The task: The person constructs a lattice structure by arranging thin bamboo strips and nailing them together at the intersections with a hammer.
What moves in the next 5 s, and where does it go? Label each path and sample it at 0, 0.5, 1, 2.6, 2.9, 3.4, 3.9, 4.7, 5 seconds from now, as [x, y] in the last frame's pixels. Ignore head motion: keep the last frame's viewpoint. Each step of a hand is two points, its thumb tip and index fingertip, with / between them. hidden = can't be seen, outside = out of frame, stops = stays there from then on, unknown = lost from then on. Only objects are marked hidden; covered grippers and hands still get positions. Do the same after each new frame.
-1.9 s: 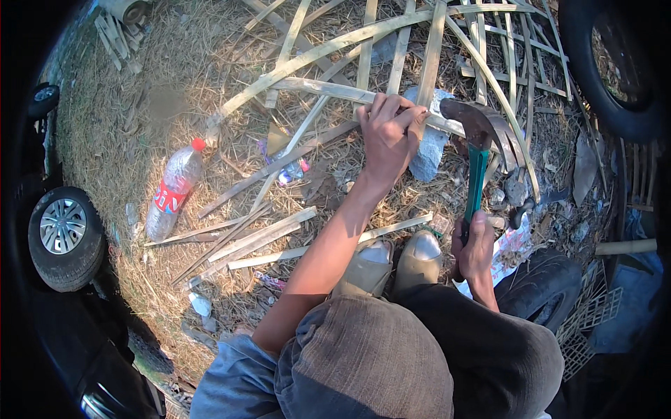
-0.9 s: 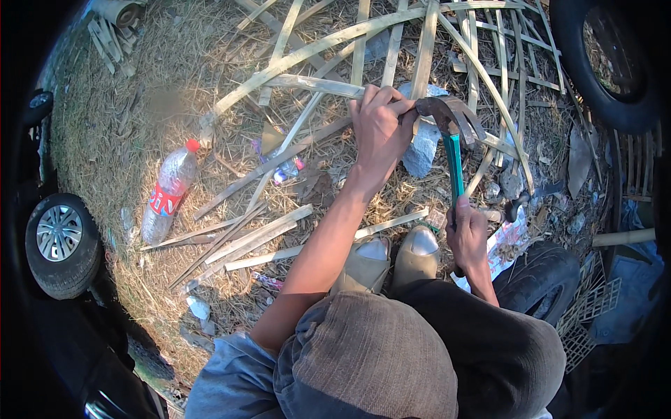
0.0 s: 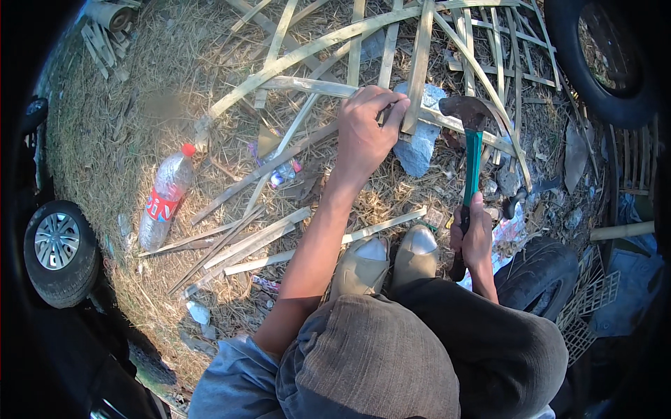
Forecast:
claw hammer with teal handle: [473, 163] [499, 182] [499, 188] [616, 121] [574, 65] [492, 104] [494, 106] [457, 88] [448, 86]
small metal nail: hidden hidden hidden outside [514, 90] [453, 132] hidden hidden hidden
wide straight bamboo strip: [421, 52] [419, 41] [422, 43] [502, 78] [502, 78] [502, 78] [453, 44] [449, 75] [441, 76]
left hand: [405, 103]/[401, 97] [435, 102]/[434, 95] [433, 98]/[435, 95] outside [492, 70]/[493, 58] [450, 127]/[442, 125] [413, 122]/[373, 112] [412, 124]/[396, 121] [409, 123]/[392, 122]
right hand: [482, 193]/[459, 227] [502, 209]/[474, 235] [503, 214]/[475, 239] [589, 128]/[585, 152] [550, 80]/[526, 103] [461, 124]/[457, 137] [463, 116]/[458, 126] [428, 105]/[425, 120] [419, 100]/[419, 117]

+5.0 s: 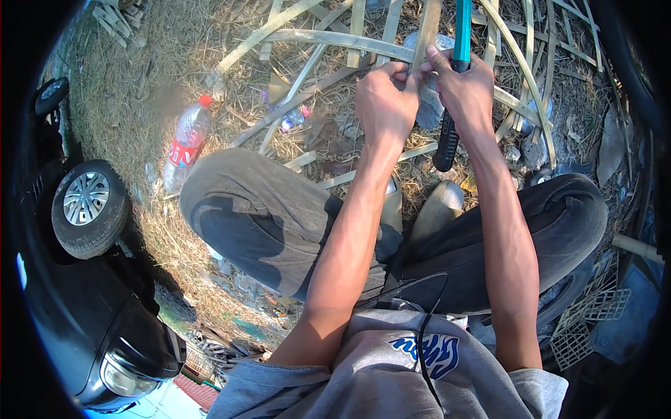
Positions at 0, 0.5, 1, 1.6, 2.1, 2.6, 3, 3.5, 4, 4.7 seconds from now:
claw hammer with teal handle: [462, 37] [460, 39] [460, 41] [466, 44] [491, 74] [472, 81] [472, 90] [469, 87] [483, 46] [474, 42]
wide straight bamboo strip: [429, 21] [427, 24] [427, 27] [430, 29] [431, 24] [422, 43] [430, 12] outside outside [436, 7]
left hand: [419, 73]/[402, 71] [414, 75]/[405, 56] [418, 74]/[420, 56] [421, 60]/[421, 49] [446, 108]/[446, 87] [432, 109]/[432, 87] [428, 96]/[434, 86] [424, 109]/[428, 100] [403, 75]/[401, 78] [421, 89]/[401, 93]
right hand: [429, 49]/[430, 67] [431, 52]/[432, 65] [429, 51]/[431, 67] [438, 48]/[439, 69] [499, 86]/[475, 122] [475, 100]/[462, 143] [476, 111]/[468, 153] [468, 108]/[464, 146] [451, 68]/[458, 84] [437, 61]/[452, 82]

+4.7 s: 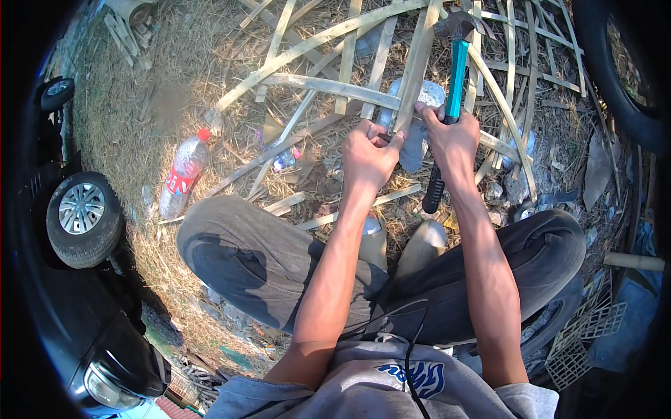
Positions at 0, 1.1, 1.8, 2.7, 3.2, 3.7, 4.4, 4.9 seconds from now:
claw hammer with teal handle: [456, 86] [451, 85] [445, 137] [457, 115] [451, 100] [447, 99] [455, 143] [458, 150]
wide straight bamboo strip: [421, 52] [418, 72] [412, 70] [398, 94] [409, 78] stops
left hand: [405, 134]/[386, 138] [404, 129]/[381, 133] [404, 126]/[372, 126] [381, 101]/[383, 116] [400, 107]/[395, 94] [393, 108]/[395, 101] [408, 106]/[407, 96] [410, 106]/[407, 100]
right hand: [421, 106]/[435, 126] [428, 94]/[441, 130] [449, 158]/[450, 194] [461, 136]/[451, 181] [454, 118]/[447, 158] [451, 111]/[441, 165] [461, 166]/[452, 201] [463, 172]/[457, 210]

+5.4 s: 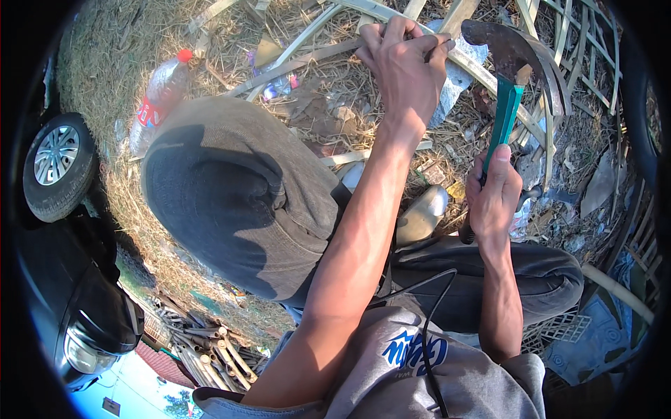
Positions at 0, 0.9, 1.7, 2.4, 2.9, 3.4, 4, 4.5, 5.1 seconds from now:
claw hammer with teal handle: [503, 117] [616, 94] [509, 117] [522, 79] [518, 87] [530, 94] [545, 91] [514, 45] [516, 50]
small metal nail: [451, 40] [443, 52] [412, 26] [410, 33] hidden hidden [453, 25] [463, 52] [466, 40]
wide straight bamboo strip: [461, 13] [461, 13] [461, 13] [461, 13] [461, 13] [461, 13] [461, 13] [480, 37] [482, 33]
curved pale bamboo strip: [380, 12] [380, 12] [380, 12] [424, 38] [421, 36] [428, 37] [448, 53] [394, 15] [394, 15]
left hand: [445, 47]/[442, 41] [437, 57]/[434, 50] [413, 39]/[410, 22] [409, 47]/[412, 31] [375, 30]/[372, 24] [379, 32]/[375, 24] [447, 34]/[446, 21] [452, 56]/[458, 45] [453, 40]/[459, 32]
right hand: [501, 145]/[480, 185] [622, 114]/[573, 132] [502, 138]/[484, 147] [481, 89]/[498, 83] [498, 108]/[517, 112] [510, 110]/[526, 110] [504, 77]/[511, 103] [470, 27]/[490, 52] [469, 33]/[488, 51]

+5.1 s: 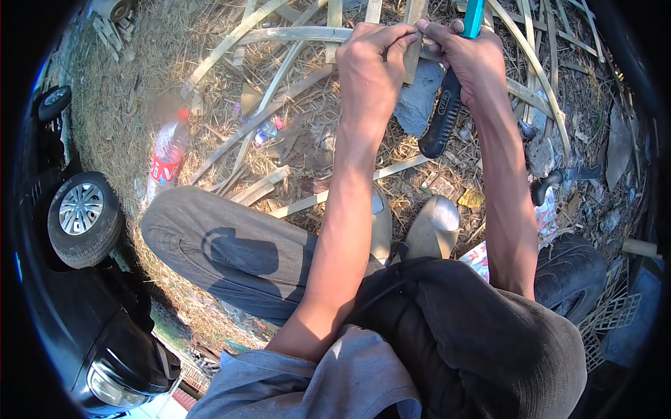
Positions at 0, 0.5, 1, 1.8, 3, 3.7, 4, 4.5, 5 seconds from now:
claw hammer with teal handle: [472, 23] [466, 22] [464, 23] [462, 24] [529, 73] [489, 86] [483, 83] [482, 81] [459, 86]
wide straight bamboo strip: [415, 13] [414, 12] [413, 17] [409, 47] [403, 10] stops
left hand: [407, 38]/[408, 27] [404, 39]/[406, 29] [402, 40]/[409, 32] [404, 34]/[403, 18] [403, 38]/[392, 36] [406, 37]/[390, 39] [411, 39]/[393, 37] [413, 42]/[396, 22] [409, 42]/[392, 26]
right hand: [421, 25]/[446, 36] [415, 22]/[444, 33] [423, 23]/[439, 28] [425, 22]/[436, 8] [518, 79]/[492, 126] [483, 111]/[470, 149] [484, 109]/[473, 153] [480, 108]/[472, 148] [470, 111]/[467, 152]

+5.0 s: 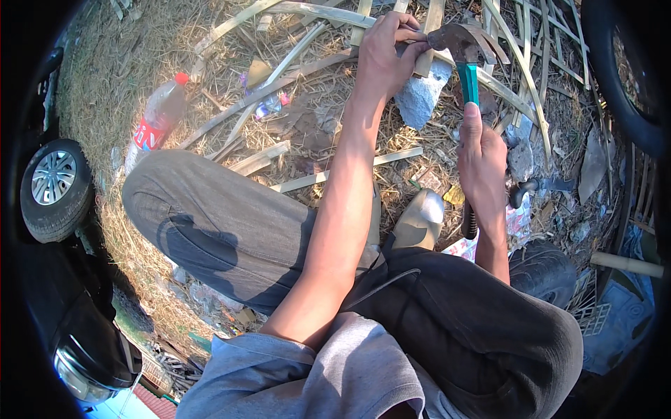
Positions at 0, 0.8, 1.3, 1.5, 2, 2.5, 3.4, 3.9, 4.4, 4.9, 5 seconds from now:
claw hammer with teal handle: [470, 88] [493, 87] [476, 90] [481, 90] [503, 84] [484, 86] [488, 87] [483, 83] [502, 84] [505, 112] [496, 110]
left hand: [428, 44]/[416, 28] [434, 44]/[421, 27] [433, 45]/[422, 26] [428, 43]/[415, 28] [421, 41]/[416, 31] [425, 39]/[416, 30] [437, 51]/[429, 37] [433, 49]/[428, 38] [434, 48]/[432, 39] [437, 14]/[421, 8] [456, 0]/outside
right hand: [477, 110]/[468, 146] [492, 110]/[480, 152] [481, 110]/[472, 151] [482, 111]/[473, 151] [499, 104]/[484, 147] [486, 106]/[473, 145] [489, 107]/[483, 148] [487, 103]/[478, 149] [498, 105]/[483, 145] [508, 126]/[490, 164] [506, 127]/[488, 165]

